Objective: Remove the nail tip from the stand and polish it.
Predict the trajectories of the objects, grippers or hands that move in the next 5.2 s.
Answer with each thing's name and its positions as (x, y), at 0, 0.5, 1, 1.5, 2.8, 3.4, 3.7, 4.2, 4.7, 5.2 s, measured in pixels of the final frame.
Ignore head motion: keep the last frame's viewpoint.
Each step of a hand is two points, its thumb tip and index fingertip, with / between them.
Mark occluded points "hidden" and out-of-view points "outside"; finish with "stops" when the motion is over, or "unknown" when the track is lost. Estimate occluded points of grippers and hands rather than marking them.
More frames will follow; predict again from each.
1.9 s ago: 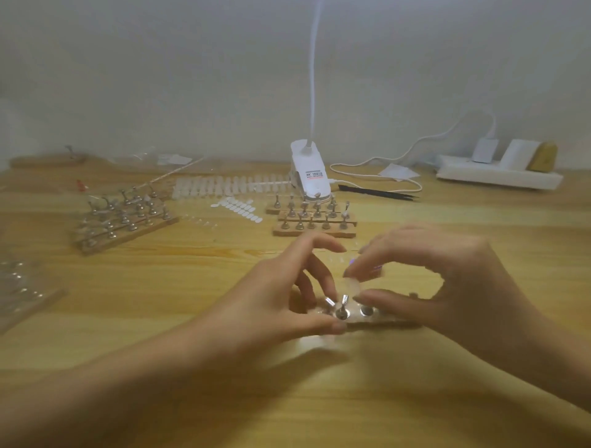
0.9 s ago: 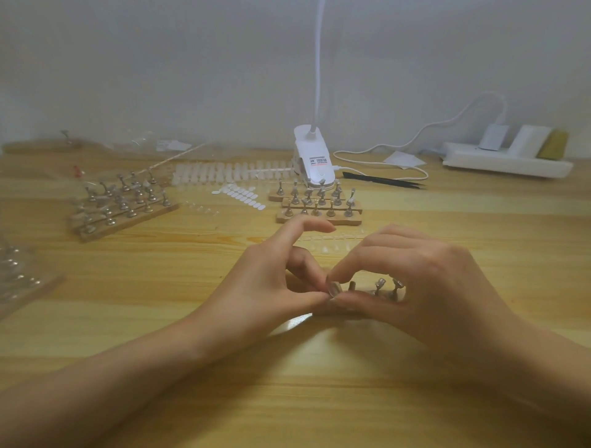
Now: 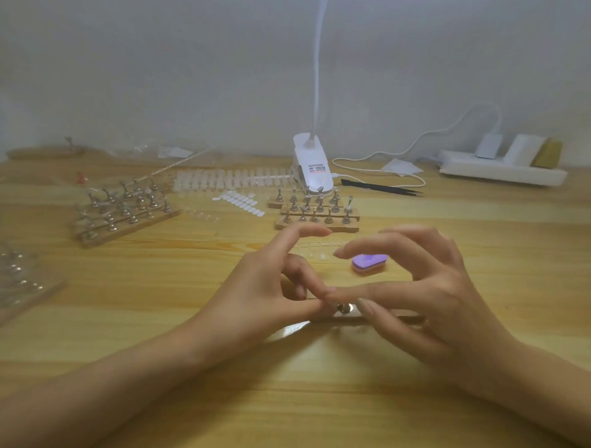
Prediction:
purple and pink nail buffer: (369, 262) (369, 262) (369, 262) (369, 262) (361, 252) (370, 242) (368, 246) (368, 253) (364, 251) (369, 242)
clear nail tip: hidden hidden hidden (359, 222) (354, 244) stops
clear plastic strip of nail tips: (323, 252) (323, 252) (392, 237) (371, 228) hidden hidden hidden hidden hidden hidden
left hand: (338, 305)/(336, 229) (328, 245)/(331, 247) (381, 234)/(369, 230) (365, 215)/(359, 214) (353, 247)/(350, 248) (356, 245)/(352, 246) (351, 240)/(348, 243) (353, 240)/(350, 242) stops
right hand: (360, 290)/(327, 290) (397, 259)/(387, 234) (389, 250)/(383, 223) (386, 234)/(383, 219) (368, 254)/(354, 241) (377, 242)/(373, 236) (374, 246)/(374, 239) (375, 246)/(375, 238) (374, 245)/(371, 237) (378, 238)/(376, 232)

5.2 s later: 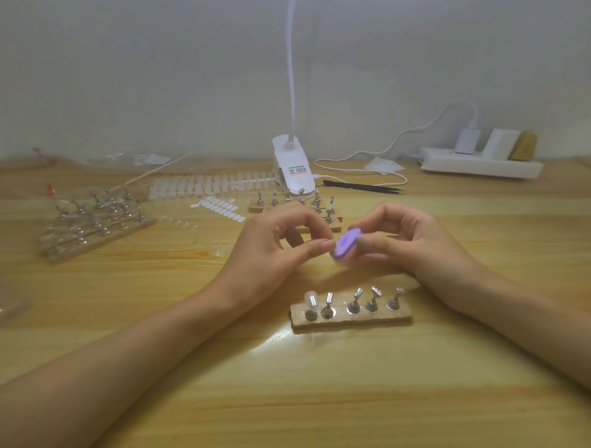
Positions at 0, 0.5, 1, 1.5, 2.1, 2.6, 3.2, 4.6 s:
purple and pink nail buffer: (347, 244) (355, 232) (352, 242) (350, 244) (338, 261) (347, 247) (343, 250) (339, 260)
right hand: (359, 239)/(357, 233) (362, 229)/(360, 227) (359, 232)/(356, 230) (356, 241)/(363, 234) (348, 258)/(356, 244) (356, 248)/(361, 236) (352, 250)/(357, 240) (350, 255)/(352, 244)

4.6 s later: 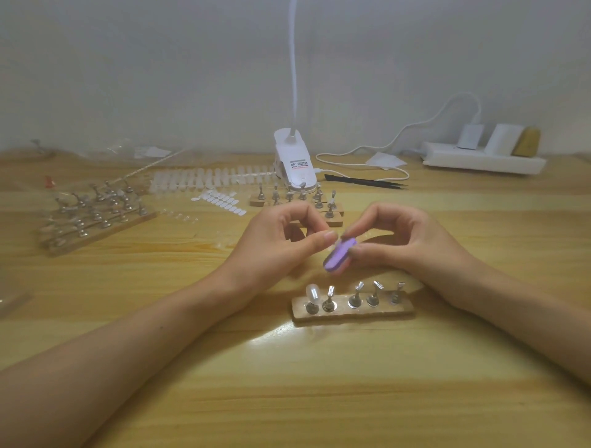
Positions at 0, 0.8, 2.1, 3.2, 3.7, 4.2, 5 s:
purple and pink nail buffer: (340, 254) (348, 239) (347, 242) (351, 236) (351, 238) (352, 238) (346, 248)
right hand: (351, 249)/(353, 238) (358, 235)/(355, 226) (354, 243)/(359, 231) (357, 239)/(363, 228) (357, 240)/(360, 231) (359, 235)/(363, 228) (355, 243)/(353, 237)

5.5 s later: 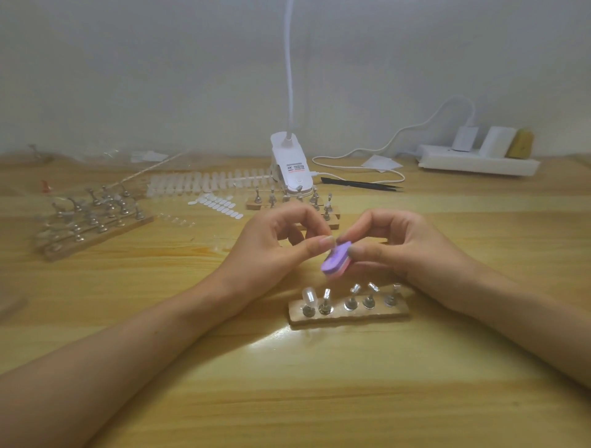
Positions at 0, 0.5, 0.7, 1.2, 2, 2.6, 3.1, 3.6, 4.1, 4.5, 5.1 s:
purple and pink nail buffer: (336, 260) (348, 241) (343, 251) (360, 226) (356, 233) (351, 241) (351, 241) (351, 241) (351, 241) (351, 241) (358, 238)
clear nail tip: (335, 240) (336, 245) (335, 242) (336, 240) (356, 253) (338, 296) (331, 294) stops
left hand: (333, 243)/(329, 245) (338, 247)/(333, 249) (336, 244)/(329, 247) (339, 240)/(329, 245) (361, 250)/(357, 249) (328, 309)/(336, 253) (345, 301)/(338, 241) (345, 302)/(336, 243) (335, 302)/(335, 237) (341, 308)/(339, 229) (303, 251)/(307, 234)
right hand: (349, 249)/(346, 242) (359, 234)/(350, 229) (355, 240)/(346, 235) (370, 224)/(369, 216) (346, 261)/(354, 237) (333, 317)/(342, 290) (325, 310)/(336, 288) (320, 314)/(329, 295) (319, 279)/(317, 272) (322, 254)/(320, 249) (363, 247)/(365, 234)

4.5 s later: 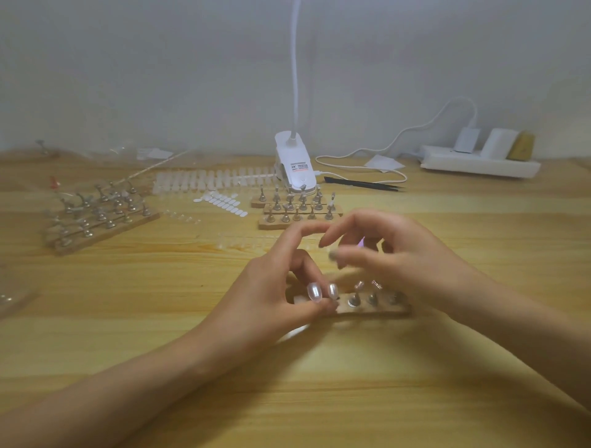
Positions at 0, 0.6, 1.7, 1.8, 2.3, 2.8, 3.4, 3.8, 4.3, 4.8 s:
purple and pink nail buffer: (361, 243) (361, 237) (387, 221) stops
clear nail tip: hidden hidden hidden hidden hidden hidden hidden hidden (366, 230) (364, 214)
clear plastic strip of nail tips: hidden (324, 245) (351, 249) (351, 250) (351, 250) (340, 247) (341, 244) (341, 244) (362, 238) (353, 229)
left hand: (343, 304)/(342, 228) (306, 249)/(310, 233) (352, 239)/(340, 227) (352, 239)/(338, 227) (349, 241)/(339, 233) (337, 233)/(332, 234) (339, 226)/(331, 222) (336, 226)/(331, 223) (368, 223)/(355, 223) (367, 208)/(350, 206)
right hand: (325, 252)/(324, 247) (365, 246)/(367, 234) (375, 254)/(362, 252) (374, 253)/(360, 251) (374, 256)/(361, 252) (372, 258)/(348, 248) (370, 263)/(348, 249) (371, 265)/(349, 252) (374, 240)/(382, 236) (370, 227)/(371, 207)

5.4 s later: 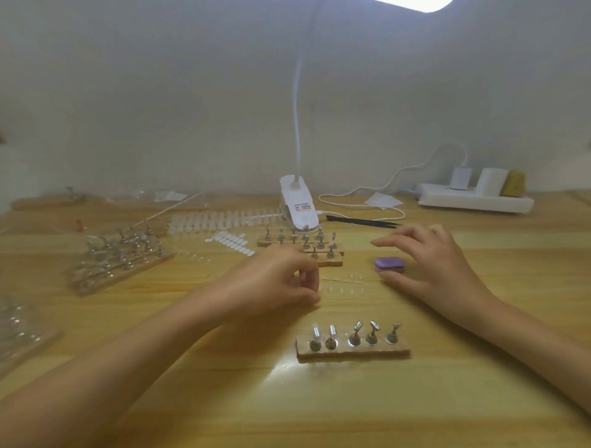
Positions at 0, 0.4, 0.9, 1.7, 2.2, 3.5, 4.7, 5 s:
purple and pink nail buffer: (389, 265) (374, 272) (362, 278) (365, 274) (370, 267) (368, 268) (359, 291) (364, 282)
clear nail tip: (350, 260) (343, 262) (351, 274) (352, 274) (354, 274) stops
left hand: (321, 296)/(315, 293) (343, 261)/(341, 264) (351, 273)/(345, 275) stops
right hand: (382, 273)/(374, 249) (368, 281)/(358, 265) (364, 283)/(365, 269) (367, 272)/(368, 268) (370, 269)/(369, 263) (370, 268)/(367, 263) (361, 275)/(359, 277) (364, 266)/(360, 270)

